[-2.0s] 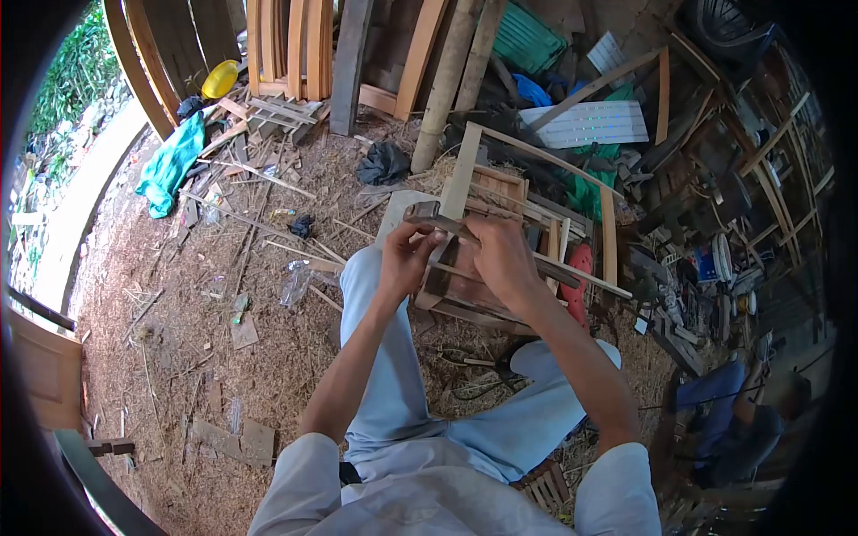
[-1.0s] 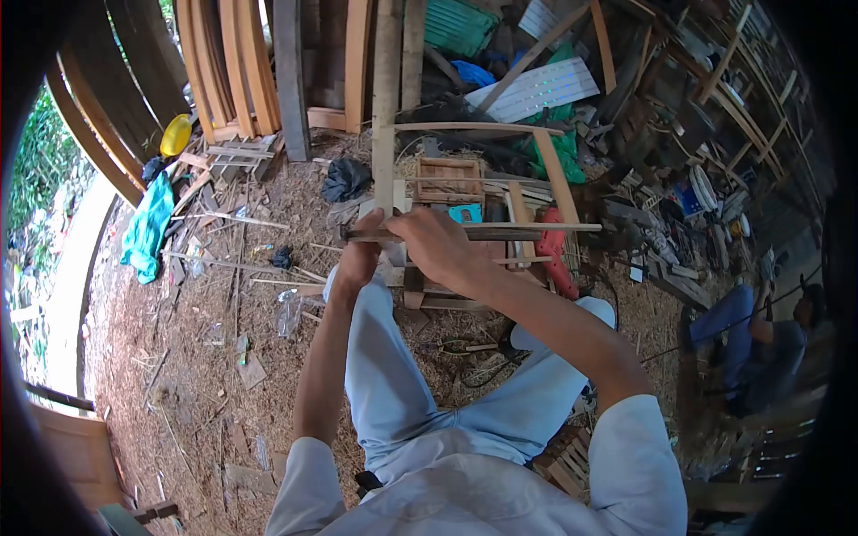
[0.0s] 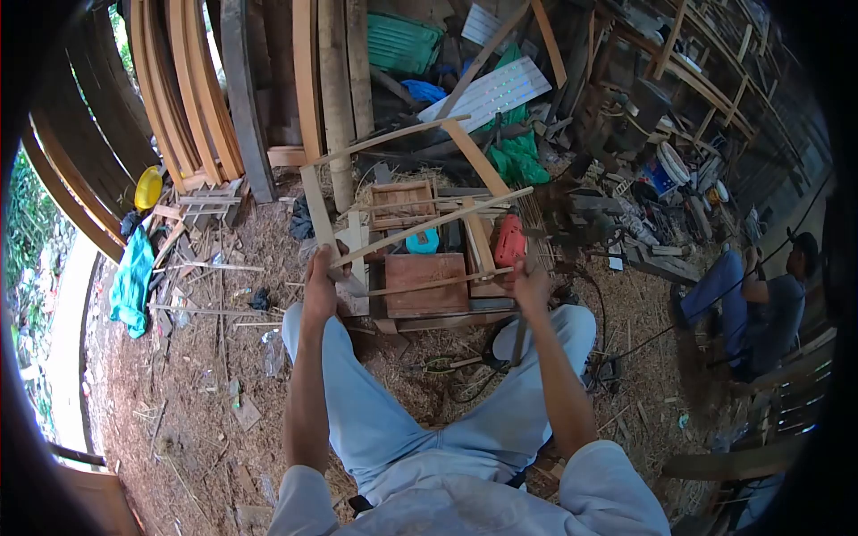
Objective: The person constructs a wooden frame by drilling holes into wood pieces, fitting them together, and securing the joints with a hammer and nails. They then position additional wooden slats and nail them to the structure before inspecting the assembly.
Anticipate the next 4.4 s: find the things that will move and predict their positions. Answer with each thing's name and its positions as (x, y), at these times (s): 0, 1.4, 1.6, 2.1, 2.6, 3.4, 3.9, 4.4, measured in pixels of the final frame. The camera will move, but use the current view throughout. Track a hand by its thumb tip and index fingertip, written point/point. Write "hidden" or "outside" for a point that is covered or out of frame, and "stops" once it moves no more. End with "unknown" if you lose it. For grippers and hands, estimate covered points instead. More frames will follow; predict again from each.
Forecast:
light wooden slat frame: (409, 221) (441, 208) (429, 216) (423, 206) (428, 183) (428, 190) stops
hammer with wooden handle: (524, 281) (455, 271) (455, 270) (459, 267) stops
left hand: (322, 241)/(344, 248) (418, 234)/(421, 227) (409, 232)/(418, 231) (404, 223)/(411, 231) (401, 235)/(404, 232) (407, 232)/(409, 232) (402, 234)/(407, 236) (385, 225)/(396, 227)
right hand: (516, 259)/(514, 258) (424, 278)/(438, 249) (420, 277)/(431, 253) (422, 270)/(431, 253) (420, 272)/(429, 258) (422, 271)/(431, 256) stops

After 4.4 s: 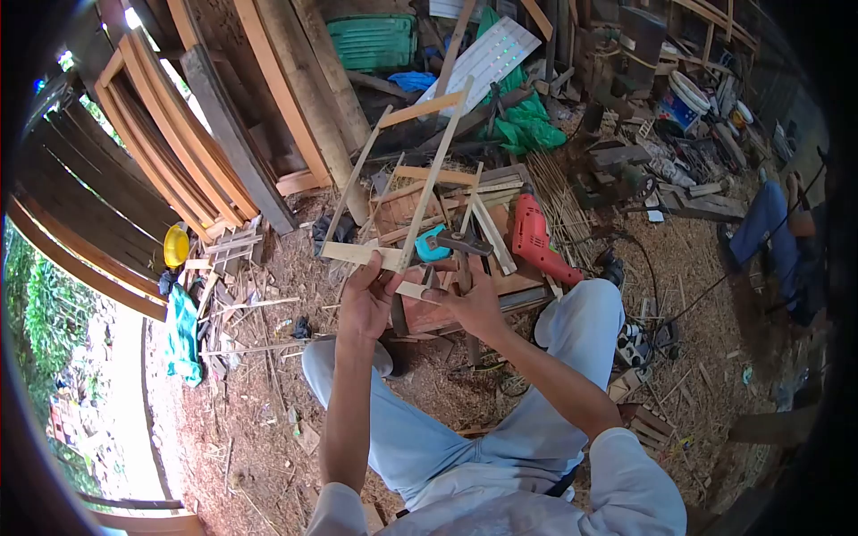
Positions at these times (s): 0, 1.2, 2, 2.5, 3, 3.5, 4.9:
light wooden slat frame: (409, 201) (366, 204) (361, 192) (399, 199) (408, 195) (410, 196) (393, 215)
hammer with wooden handle: (464, 268) (464, 212) (475, 196) (508, 244) (479, 257) (476, 256) (448, 272)
left hand: (373, 252)/(387, 249) (366, 241)/(371, 233) (369, 249)/(381, 240) (390, 262)/(399, 254) (394, 258)/(401, 250) (393, 258)/(398, 251) (401, 260)/(408, 257)
right hand: (427, 292)/(436, 264) (423, 209)/(425, 210) (444, 196)/(456, 196) (482, 252)/(479, 246) (452, 272)/(450, 266) (448, 270)/(448, 266) (438, 274)/(437, 258)

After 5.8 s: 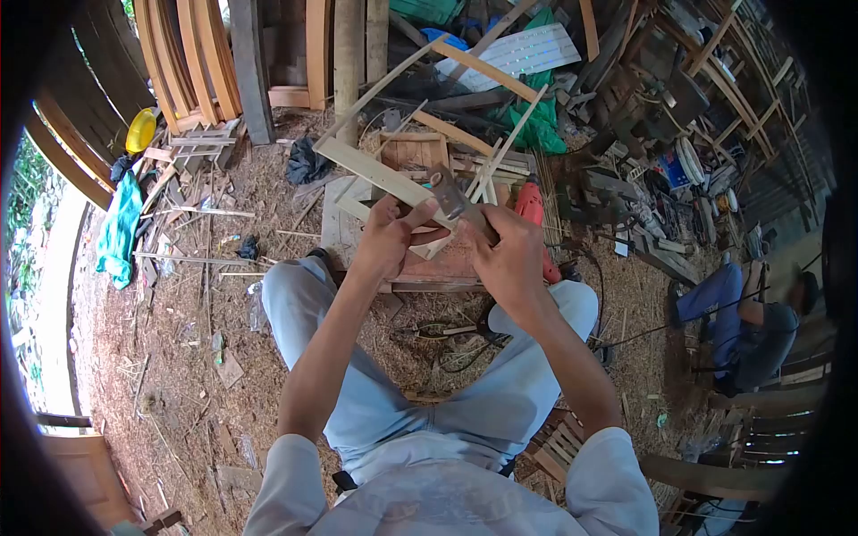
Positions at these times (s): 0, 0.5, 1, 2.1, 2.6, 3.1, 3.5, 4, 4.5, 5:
light wooden slat frame: (432, 150) (435, 148) (435, 150) (435, 153) (436, 153) (438, 152) (439, 152) (444, 150) (439, 146) (427, 133)
hammer with wooden handle: (476, 224) (458, 238) (511, 229) (509, 240) (507, 240) (502, 238) (488, 239) (490, 235) (536, 214) (469, 183)
left hand: (430, 196)/(434, 195) (434, 206)/(432, 201) (436, 195)/(438, 197) (436, 198)/(436, 197) (435, 197)/(436, 191) (436, 197)/(439, 195) (431, 194)/(432, 192) (432, 195)/(435, 193) (411, 200)/(415, 199) (410, 198)/(413, 191)
right hand: (474, 233)/(472, 209) (462, 247)/(467, 222) (514, 241)/(516, 222) (508, 255)/(509, 227) (506, 256)/(509, 230) (504, 259)/(506, 227) (497, 256)/(499, 231) (498, 251)/(505, 233) (525, 209)/(529, 199) (434, 165)/(437, 166)

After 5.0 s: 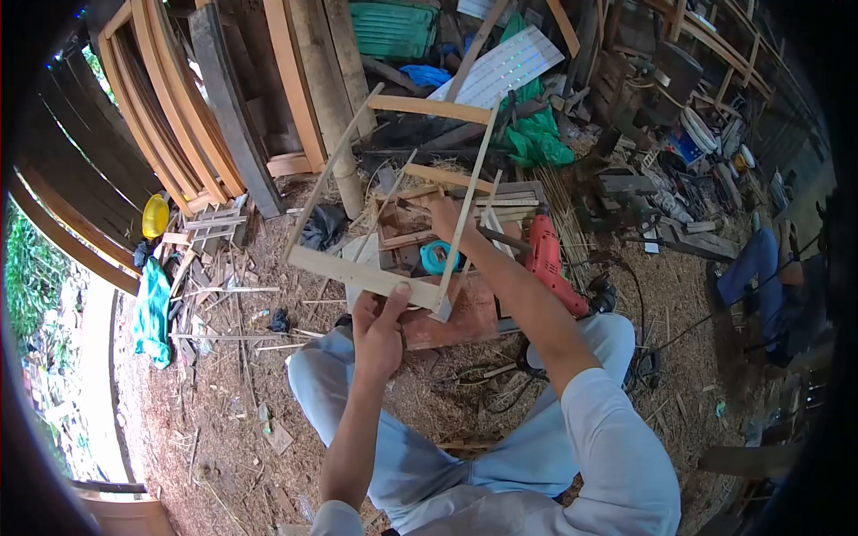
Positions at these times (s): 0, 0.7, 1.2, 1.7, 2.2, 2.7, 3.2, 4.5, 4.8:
light wooden slat frame: (405, 208) (412, 208) (405, 220) (418, 221) (429, 218) (424, 214) (430, 215) (428, 218) (424, 221)
hammer with wooden handle: (476, 229) (478, 230) (538, 255) (477, 240) (472, 240) (468, 241) (469, 244) (443, 273) (441, 276)
left hand: (401, 284)/(405, 272) (405, 276)/(409, 269) (405, 270)/(414, 266) (420, 274)/(417, 262) (416, 289)/(412, 275) (442, 304)/(434, 306) stops
right hand: (436, 218)/(440, 218) (434, 216)/(437, 210) (528, 263)/(536, 255) (482, 259)/(484, 251) (465, 247)/(462, 241) (467, 252)/(464, 247) (469, 253)/(467, 245) (477, 278)/(463, 263) (474, 279)/(462, 263)

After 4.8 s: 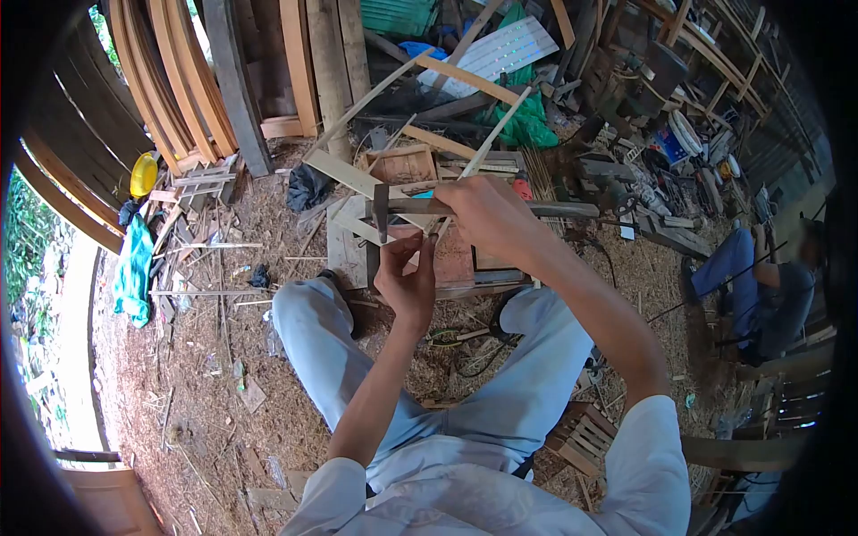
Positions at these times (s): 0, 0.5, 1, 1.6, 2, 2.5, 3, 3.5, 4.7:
hammer with wooden handle: (426, 206) (424, 208) (420, 218) (429, 205) (446, 184) (470, 210) (465, 211) (463, 217) (470, 207)
left hand: (428, 239)/(414, 241) (431, 237)/(414, 232) (431, 234)/(416, 229) (436, 222)/(429, 218) (430, 224)/(423, 222) (430, 224)/(422, 219) (433, 228)/(425, 222) (434, 238)/(428, 226) (437, 234)/(422, 232)
right hand: (456, 211)/(447, 197) (464, 210)/(453, 200) (448, 214)/(442, 203) (446, 213)/(450, 206) (441, 204)/(454, 195) (484, 219)/(476, 198) (481, 223)/(473, 198) stops

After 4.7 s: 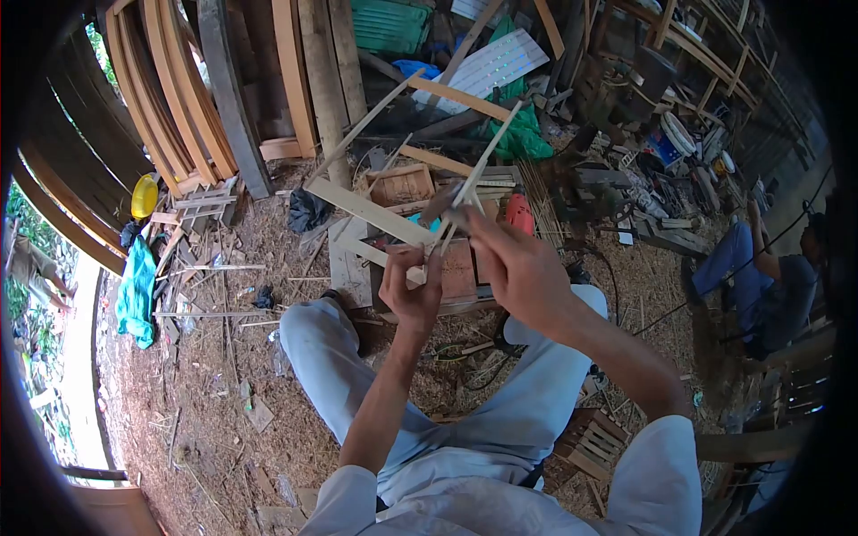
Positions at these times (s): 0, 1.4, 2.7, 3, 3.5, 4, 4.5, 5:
light wooden slat frame: (416, 174) (412, 176) (411, 175) (416, 174) (414, 180) (414, 180) (401, 172) (355, 198)
hammer with wooden handle: (469, 225) (485, 222) (463, 234) (521, 232) (493, 251) stops
left hand: (438, 252)/(424, 250) (437, 252)/(406, 265) (429, 250)/(405, 262) (417, 254)/(402, 248) (350, 236)/(345, 227) (341, 234)/(339, 233) (351, 262)/(354, 254) (421, 240)/(416, 213)
right hand: (480, 247)/(467, 213) (481, 250)/(475, 210) (478, 246)/(463, 219) (513, 228)/(520, 210) (478, 224)/(492, 206) (437, 231)/(441, 221) (474, 134)/(471, 144) (430, 129)/(412, 130)

